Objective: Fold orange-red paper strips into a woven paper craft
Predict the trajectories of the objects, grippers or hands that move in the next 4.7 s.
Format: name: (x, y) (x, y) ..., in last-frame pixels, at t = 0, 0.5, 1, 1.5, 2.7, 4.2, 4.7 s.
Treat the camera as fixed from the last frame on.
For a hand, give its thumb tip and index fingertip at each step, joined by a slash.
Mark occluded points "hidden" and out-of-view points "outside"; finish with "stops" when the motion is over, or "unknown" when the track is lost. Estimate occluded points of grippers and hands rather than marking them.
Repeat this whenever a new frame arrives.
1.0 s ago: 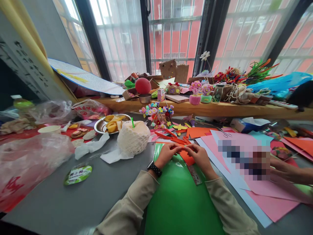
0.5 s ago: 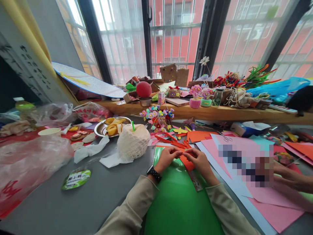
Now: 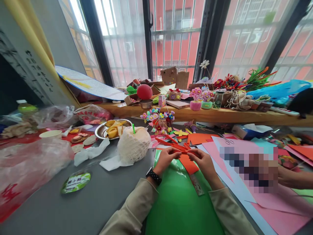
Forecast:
narrow folded orange-red paper strip: (183, 152) (183, 152) (182, 150) (181, 149) (177, 140) (175, 151) hidden
wide orange-red paper strip: (189, 164) (189, 164) (189, 164) (189, 164) (187, 153) (187, 153) (184, 152)
left hand: (181, 153)/(181, 153) (180, 151)/(180, 151) (178, 149)/(180, 149) (176, 147)/(176, 150) (167, 143)/(168, 144) (179, 149)/(178, 151) (182, 152)/(182, 155)
right hand: (189, 154)/(188, 152) (190, 153)/(190, 153) (191, 153)/(190, 154) (192, 151)/(190, 152) (189, 157)/(187, 152) (191, 151)/(186, 148) (191, 155)/(186, 145)

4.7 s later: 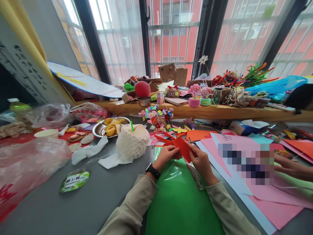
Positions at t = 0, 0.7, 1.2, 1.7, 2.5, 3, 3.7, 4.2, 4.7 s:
wide orange-red paper strip: (183, 148) (180, 149) (180, 149) (182, 152) (185, 158) (185, 161) (185, 163) (186, 160) (183, 153)
left hand: (181, 149)/(181, 151) (179, 146)/(179, 147) (180, 147)/(180, 152) (180, 146)/(180, 150) (186, 154)/(182, 159) (187, 155)/(184, 161) (187, 157)/(183, 163) (186, 156)/(185, 160) (182, 149)/(182, 153)
right hand: (190, 151)/(185, 141) (185, 152)/(183, 150) (186, 155)/(180, 143) (182, 157)/(178, 146) (185, 151)/(185, 152) (186, 150)/(185, 154) (185, 152)/(187, 157) (186, 152)/(185, 151) (184, 153)/(182, 154)

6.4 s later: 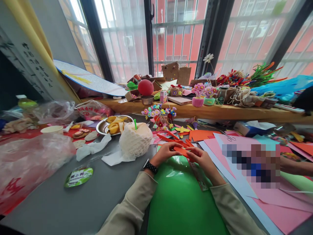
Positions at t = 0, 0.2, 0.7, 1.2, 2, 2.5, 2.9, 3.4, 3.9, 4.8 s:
wide orange-red paper strip: (182, 152) (183, 152) (183, 153) (184, 154) (188, 160) (185, 162) (187, 165) (187, 165) (186, 165) (186, 160)
left hand: (183, 155)/(183, 147) (183, 156)/(183, 148) (182, 155)/(183, 149) (183, 149)/(180, 145) (185, 151)/(183, 151) (185, 150)/(183, 151) (187, 154)/(184, 156) (187, 154)/(186, 155) (187, 154)/(184, 156) (186, 154)/(183, 155)

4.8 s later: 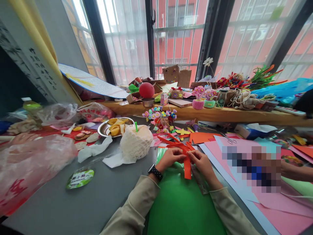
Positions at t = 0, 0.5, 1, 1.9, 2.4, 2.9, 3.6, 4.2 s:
wide orange-red paper strip: (187, 163) (186, 159) (186, 159) (185, 153) (184, 153) (182, 151) (185, 153) (185, 151)
left hand: (187, 157)/(184, 158) (184, 151)/(183, 152) (182, 148)/(181, 149) (182, 149)/(182, 149) (185, 151)/(183, 152) (183, 149)/(182, 149) (184, 153)/(185, 151) (185, 153)/(185, 153)

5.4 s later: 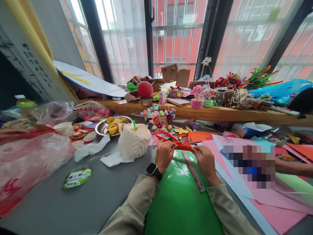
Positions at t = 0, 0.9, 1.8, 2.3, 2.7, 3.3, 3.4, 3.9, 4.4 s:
wide orange-red paper strip: (182, 147) (185, 148) (188, 157) (185, 159) (185, 159) (183, 149) (183, 150) (183, 150) (184, 153)
left hand: (176, 146)/(177, 146) (182, 149)/(182, 150) (188, 159)/(185, 161) (186, 156)/(186, 158) (185, 155)/(184, 158) (184, 153)/(182, 149) (183, 151)/(181, 143) (180, 148)/(180, 149) (181, 149)/(181, 150)
right hand: (194, 149)/(192, 149) (184, 154)/(184, 159) (191, 150)/(190, 152) (189, 150)/(190, 155) (189, 150)/(188, 152) (189, 151)/(188, 152) (188, 152)/(187, 152) (190, 150)/(189, 151) (189, 151)/(189, 150)

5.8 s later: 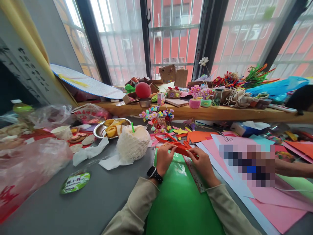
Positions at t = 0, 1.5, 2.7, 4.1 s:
left hand: (175, 146)/(176, 146) (181, 151)/(183, 150) (175, 145)/(178, 143) (186, 157)/(185, 148)

